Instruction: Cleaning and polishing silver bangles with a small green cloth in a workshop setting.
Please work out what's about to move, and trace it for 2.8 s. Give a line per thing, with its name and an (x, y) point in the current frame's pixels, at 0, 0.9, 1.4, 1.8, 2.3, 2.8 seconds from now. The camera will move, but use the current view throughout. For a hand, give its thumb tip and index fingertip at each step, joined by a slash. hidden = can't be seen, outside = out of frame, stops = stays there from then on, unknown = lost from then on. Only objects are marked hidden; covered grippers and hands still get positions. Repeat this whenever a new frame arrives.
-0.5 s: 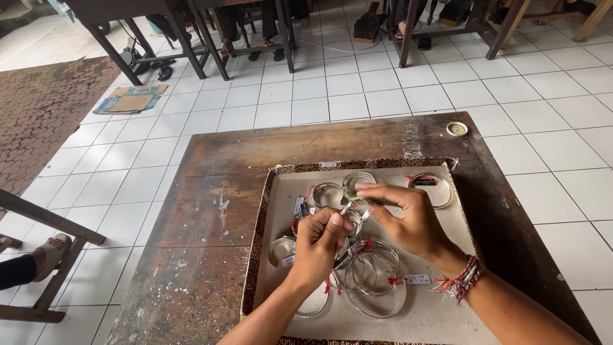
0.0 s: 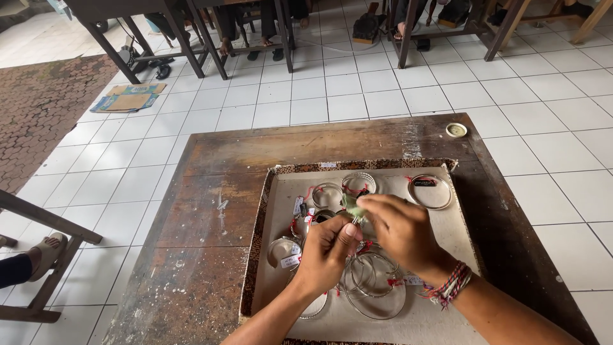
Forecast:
left hand: (354, 225)/(358, 242) (358, 228)/(370, 237) (356, 224)/(367, 238) (354, 227)/(359, 244) (350, 219)/(359, 236) (343, 214)/(352, 230)

